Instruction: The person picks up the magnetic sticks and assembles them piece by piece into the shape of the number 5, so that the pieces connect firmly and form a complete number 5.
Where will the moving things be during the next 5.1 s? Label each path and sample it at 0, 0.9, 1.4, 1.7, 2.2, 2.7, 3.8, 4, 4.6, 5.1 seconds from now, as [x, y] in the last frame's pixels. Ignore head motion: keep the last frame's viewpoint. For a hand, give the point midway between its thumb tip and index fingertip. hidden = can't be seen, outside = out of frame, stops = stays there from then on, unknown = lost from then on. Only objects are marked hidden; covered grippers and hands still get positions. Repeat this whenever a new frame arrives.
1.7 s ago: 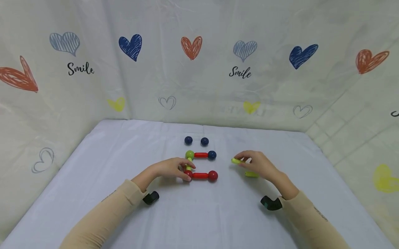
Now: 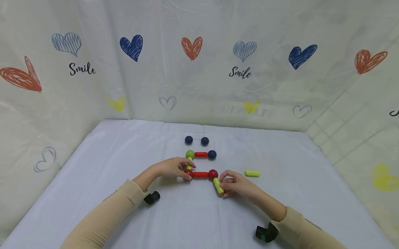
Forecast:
dark blue magnetic ball: [189, 140] [189, 140] [189, 140] [189, 140] [189, 140] [189, 139] [195, 157] [197, 166] [195, 170] [205, 190]
left hand: [198, 174] [198, 174] [197, 166] [192, 147] [193, 138] [195, 139] [201, 158] [202, 167] [201, 171] [210, 191]
right hand: [224, 184] [222, 177] [218, 175] stops

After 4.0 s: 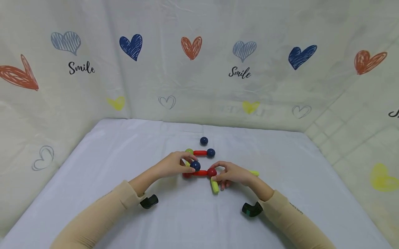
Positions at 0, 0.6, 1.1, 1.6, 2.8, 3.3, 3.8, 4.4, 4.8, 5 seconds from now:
dark blue magnetic ball: [196, 166] [194, 170] [203, 190] [207, 196] [215, 196] stops
left hand: [201, 167] [200, 171] [209, 191] [213, 196] [203, 176] [193, 166] stops
right hand: [217, 175] [217, 174] [216, 173] [215, 173] [216, 171] [216, 171] [216, 172] [218, 169] [236, 163] [245, 166]

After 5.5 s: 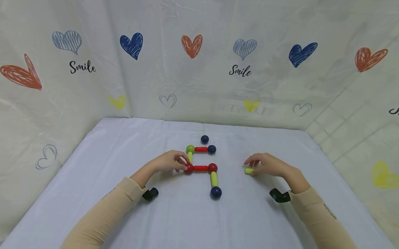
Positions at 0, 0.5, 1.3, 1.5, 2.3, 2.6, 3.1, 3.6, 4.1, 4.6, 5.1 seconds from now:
lime green magnetic stick: [251, 171] [247, 165] [216, 177] [205, 186] [198, 197] [202, 197] stops
left hand: [193, 166] [193, 166] [193, 167] [193, 167] [193, 167] [193, 167] [193, 167] [193, 156] [202, 141] [209, 136] [211, 139]
right hand: [253, 171] [249, 167] [218, 180] [207, 189] [200, 200] [202, 199] [206, 196] [219, 182] [221, 193] [221, 196] [220, 197]

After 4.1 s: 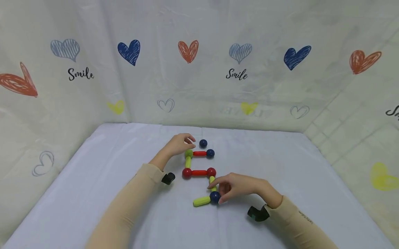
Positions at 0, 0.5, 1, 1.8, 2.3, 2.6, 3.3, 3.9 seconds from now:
dark blue magnetic ball: [203, 144] [203, 144] [203, 143] [201, 140] [198, 147] [197, 158] [181, 186] [185, 196]
left hand: [200, 145] [207, 139] [209, 143] [207, 140] [203, 147] [202, 158] [187, 188] [190, 196]

